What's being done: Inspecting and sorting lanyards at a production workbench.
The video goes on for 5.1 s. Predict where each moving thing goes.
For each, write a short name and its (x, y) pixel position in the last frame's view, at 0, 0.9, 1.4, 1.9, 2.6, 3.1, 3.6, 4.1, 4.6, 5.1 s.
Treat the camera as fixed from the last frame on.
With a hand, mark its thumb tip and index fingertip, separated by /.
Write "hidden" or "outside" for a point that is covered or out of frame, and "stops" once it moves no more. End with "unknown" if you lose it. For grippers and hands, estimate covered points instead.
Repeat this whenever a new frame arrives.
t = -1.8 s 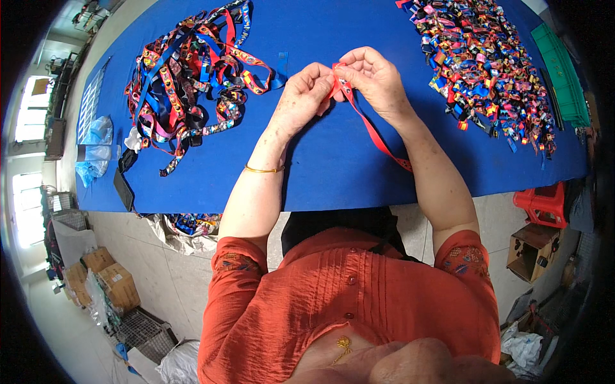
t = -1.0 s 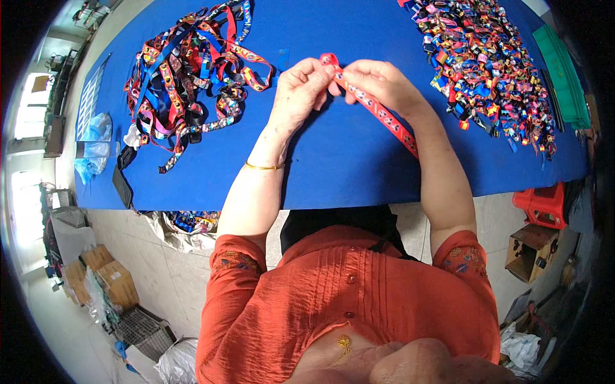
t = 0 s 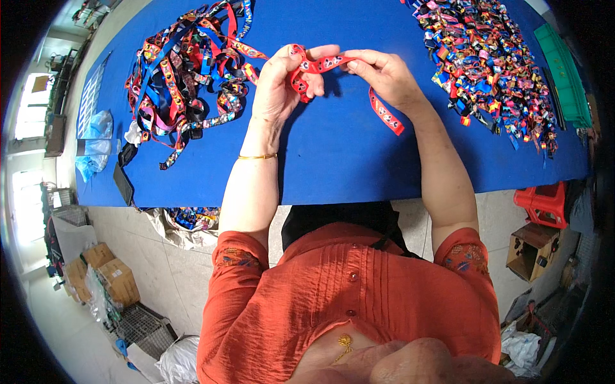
red printed lanyard: (329, 63) (340, 86) (338, 81) (333, 55) (341, 76) (351, 88) (336, 67) (334, 63) (338, 73) (338, 69)
left hand: (294, 51)/(310, 57) (329, 70)/(333, 78) (328, 68)/(333, 76) (301, 47)/(311, 52) (326, 58)/(334, 73) (341, 71)/(344, 83) (325, 61)/(329, 66) (309, 50)/(319, 53) (327, 61)/(333, 66) (326, 64)/(334, 66)
right hand: (351, 65)/(342, 59) (349, 69)/(346, 65) (349, 70)/(340, 67) (364, 48)/(359, 41) (355, 57)/(347, 45) (347, 64)/(342, 63) (358, 50)/(355, 37) (357, 54)/(358, 34) (350, 57)/(354, 34) (357, 55)/(349, 47)

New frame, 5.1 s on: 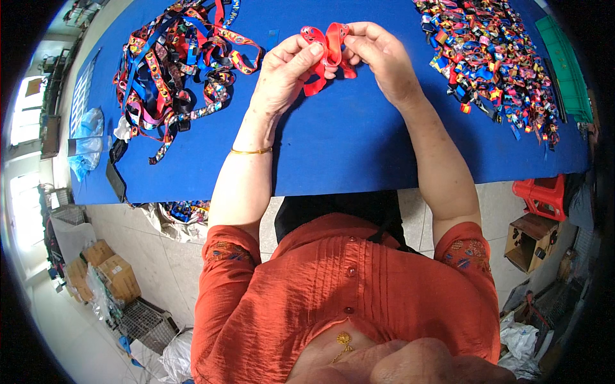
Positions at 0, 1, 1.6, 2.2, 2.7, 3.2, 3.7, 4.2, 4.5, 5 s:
left hand: (316, 48)/(325, 49) (314, 44)/(324, 47) (303, 35)/(315, 39) (312, 42)/(324, 49) (315, 45)/(326, 48) (314, 43)/(312, 40) (319, 48)/(314, 44) (330, 56)/(332, 50) (319, 44)/(321, 43) (326, 50)/(322, 49)
right hand: (349, 38)/(340, 30) (345, 40)/(339, 36) (353, 34)/(353, 39) (346, 39)/(344, 40) (343, 43)/(339, 40) (340, 45)/(338, 38) (337, 49)/(345, 32) (336, 55)/(342, 37) (339, 53)/(339, 43) (339, 47)/(337, 56)

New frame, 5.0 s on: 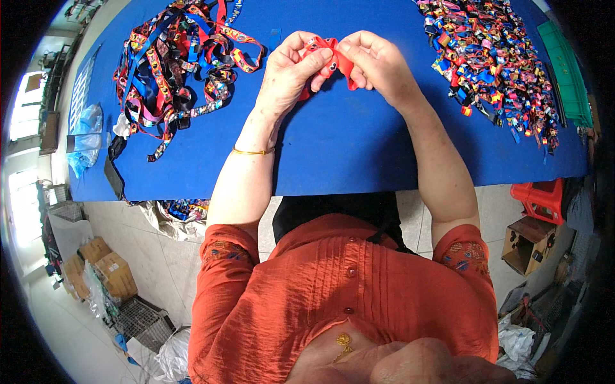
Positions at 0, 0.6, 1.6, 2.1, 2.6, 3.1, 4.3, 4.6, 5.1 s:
left hand: (329, 51)/(325, 49) (337, 58)/(336, 54) (316, 44)/(316, 48) (327, 57)/(311, 53) (335, 68)/(313, 63) stops
right hand: (342, 47)/(339, 56) (346, 38)/(344, 52) (338, 61)/(338, 55) (340, 63)/(339, 47) (342, 67)/(337, 47) (336, 65)/(339, 57) (333, 67)/(334, 68) (337, 67)/(336, 66) (335, 60)/(335, 62)

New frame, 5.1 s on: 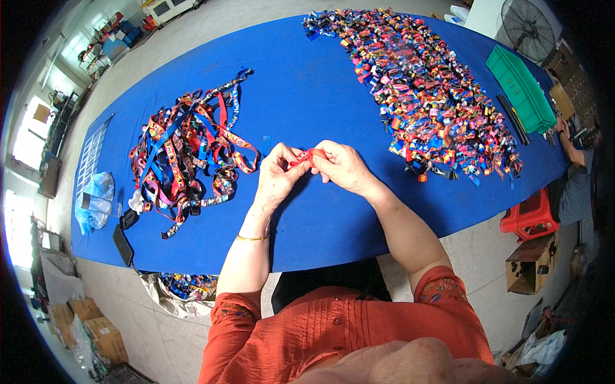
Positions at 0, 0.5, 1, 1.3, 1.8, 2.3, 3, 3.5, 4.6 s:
red printed lanyard: (307, 156) (308, 155) (304, 158) (303, 158) (306, 158) (305, 158) (303, 158) (301, 159) (314, 170)

